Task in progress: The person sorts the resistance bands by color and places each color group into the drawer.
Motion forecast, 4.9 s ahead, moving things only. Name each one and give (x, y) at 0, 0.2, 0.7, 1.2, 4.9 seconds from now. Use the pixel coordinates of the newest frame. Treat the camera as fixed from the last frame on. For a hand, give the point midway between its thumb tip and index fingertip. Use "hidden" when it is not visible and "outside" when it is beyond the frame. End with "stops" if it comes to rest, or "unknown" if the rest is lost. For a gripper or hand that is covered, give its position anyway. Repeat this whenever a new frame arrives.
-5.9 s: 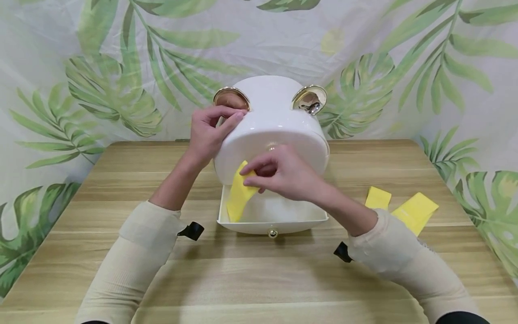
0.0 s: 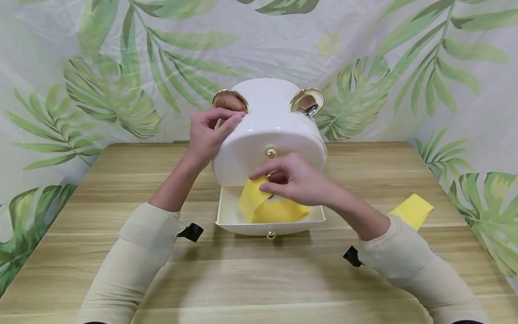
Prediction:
yellow resistance band: (253, 197) (252, 205) (272, 209) stops
right hand: (243, 186) (246, 193) (269, 201) (274, 203) unknown

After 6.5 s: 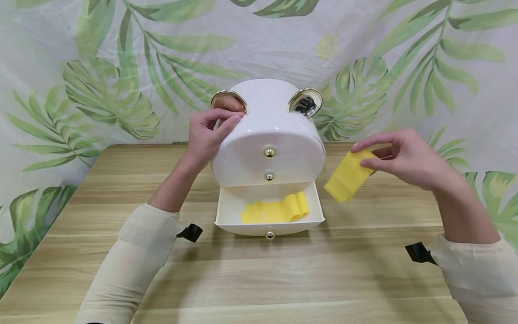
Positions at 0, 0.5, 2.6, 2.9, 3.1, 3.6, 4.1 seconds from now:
yellow resistance band: (350, 175) (291, 174) hidden (279, 209) (276, 203) stops
white drawer with gold knob: (270, 214) (270, 214) (270, 214) (270, 214) (270, 214) (271, 212) (270, 203)
right hand: (341, 159) (286, 163) unknown

